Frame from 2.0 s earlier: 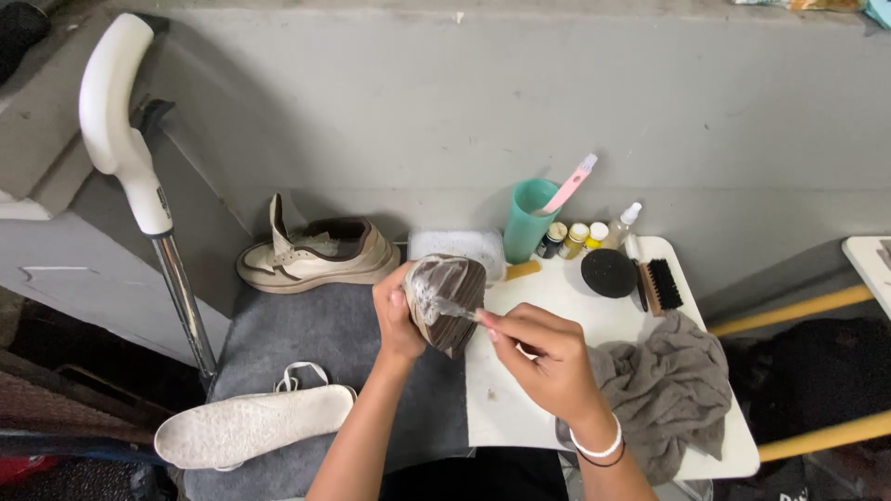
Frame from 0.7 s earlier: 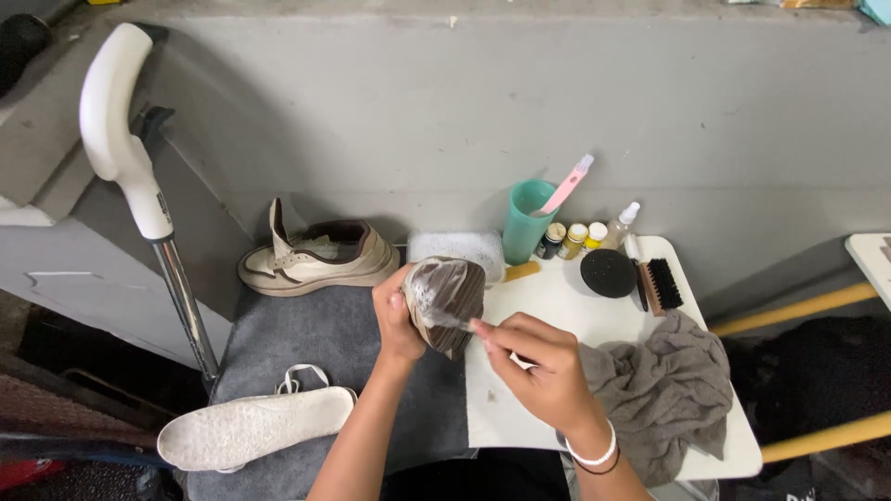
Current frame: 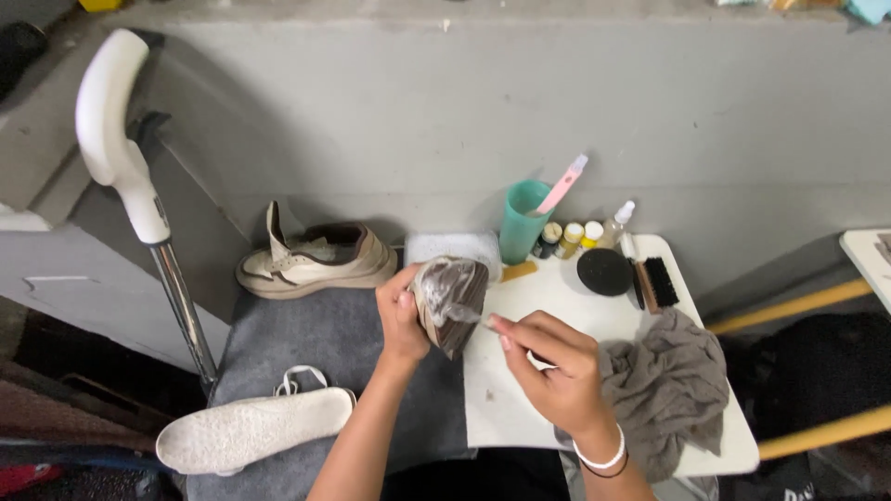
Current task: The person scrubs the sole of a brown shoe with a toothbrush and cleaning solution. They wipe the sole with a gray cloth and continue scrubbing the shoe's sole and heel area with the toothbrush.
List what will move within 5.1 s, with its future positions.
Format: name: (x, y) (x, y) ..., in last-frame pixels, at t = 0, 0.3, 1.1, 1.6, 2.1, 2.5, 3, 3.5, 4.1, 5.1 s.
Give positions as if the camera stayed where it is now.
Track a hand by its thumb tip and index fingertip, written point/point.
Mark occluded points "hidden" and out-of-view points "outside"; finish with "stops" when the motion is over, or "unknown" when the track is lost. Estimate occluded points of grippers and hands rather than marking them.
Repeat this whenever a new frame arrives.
clear toothbrush: (486, 321) (493, 292) (496, 286) (494, 288) (500, 303) (498, 293) (507, 291) (501, 307) (480, 287) (480, 290)
left hand: (406, 289)/(445, 283) (405, 288)/(432, 302) (400, 284)/(432, 296) (399, 292)/(437, 288) (412, 301)/(451, 286) (429, 305)/(460, 280) (428, 307)/(462, 280) (428, 299)/(458, 278) (423, 291)/(452, 278) (431, 292)/(457, 275)
right hand: (502, 334)/(490, 314) (500, 320)/(495, 304) (500, 311)/(490, 309) (497, 315)/(493, 300) (510, 317)/(501, 304) (527, 310)/(504, 297) (521, 315)/(504, 296) (531, 321)/(512, 299) (507, 311)/(488, 284) (504, 318)/(487, 288)

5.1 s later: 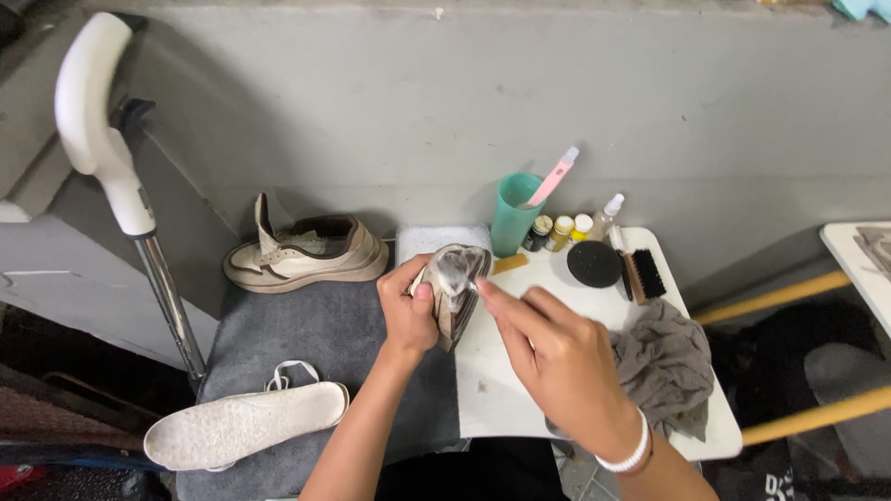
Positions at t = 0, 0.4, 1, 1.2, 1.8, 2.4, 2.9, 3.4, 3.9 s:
clear toothbrush: (476, 285) (486, 274) (494, 289) (490, 279) (481, 287) (484, 289) (487, 291) (479, 290) (476, 305)
left hand: (427, 287)/(452, 271) (431, 294)/(456, 271) (428, 293)/(455, 272) (430, 296)/(456, 274) (419, 295)/(452, 277) (418, 293)/(446, 282) (417, 296)/(442, 285) (413, 294)/(434, 293) (414, 299)/(444, 279)
right hand: (500, 313)/(483, 283) (507, 304)/(493, 275) (517, 317)/(502, 283) (510, 309)/(497, 275) (501, 315)/(489, 279) (504, 315)/(493, 282) (502, 317)/(491, 283) (495, 320)/(487, 286) (495, 330)/(488, 297)

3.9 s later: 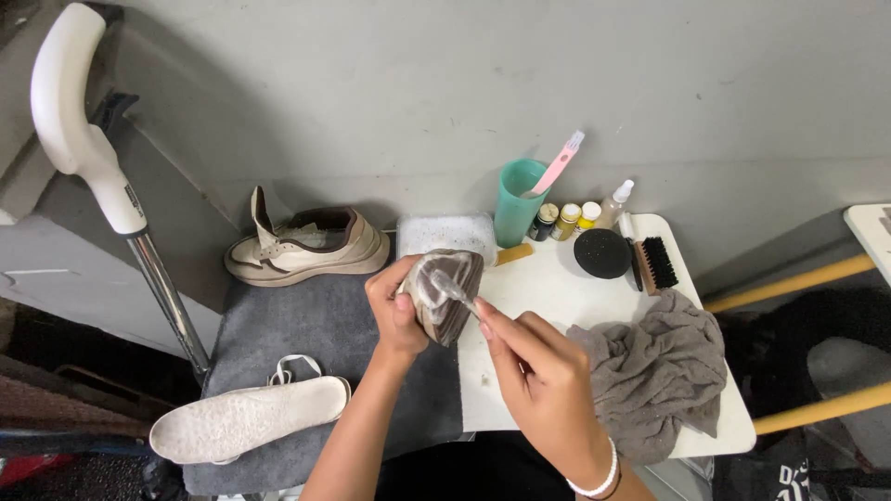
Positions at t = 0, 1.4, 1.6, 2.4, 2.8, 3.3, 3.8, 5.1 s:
clear toothbrush: (471, 303) (476, 286) (468, 298) (465, 303) (473, 283) (465, 313) (459, 316) (484, 275)
left hand: (405, 298)/(441, 274) (387, 289)/(426, 282) (387, 290)/(418, 294) (386, 288)/(423, 287) (381, 286)/(419, 286) (390, 284)/(423, 290) (391, 286)/(419, 293) (400, 289)/(438, 275)
right hand: (490, 329)/(482, 295) (487, 313)/(482, 284) (484, 318)/(480, 290) (482, 322)/(476, 294) (480, 317)/(473, 290) (481, 328)/(471, 304) (483, 323)/(473, 306) (500, 305)/(491, 278)

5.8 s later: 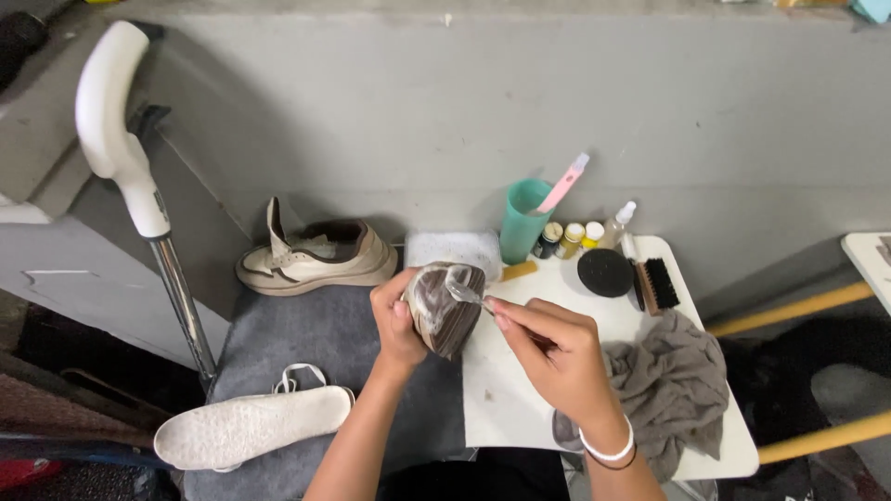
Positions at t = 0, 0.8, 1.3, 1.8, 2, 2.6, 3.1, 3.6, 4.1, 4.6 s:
brown-soled sneaker: (445, 306) (449, 314) (456, 313) (461, 320) (461, 320) (456, 321) (458, 321) (480, 304) (484, 295) (481, 296)
clear toothbrush: (484, 302) (469, 319) (481, 294) (489, 325) (487, 347) (483, 325) (491, 308) (507, 277) (522, 286) (525, 273)
left hand: (404, 299)/(443, 284) (410, 308)/(450, 285) (424, 307)/(454, 289) (425, 296)/(447, 299) (426, 289)/(445, 303) (420, 299)/(437, 306) (417, 290)/(441, 309) (448, 250)/(474, 288) (456, 259)/(479, 282) (451, 263)/(488, 285)
right hand: (502, 313)/(494, 290) (494, 326)/(480, 299) (500, 316)/(480, 304) (507, 345)/(490, 335) (509, 362)/(491, 349) (498, 344)/(481, 334) (509, 320)/(490, 312) (528, 277)/(507, 271) (543, 284)/(527, 275) (539, 286)/(525, 274)

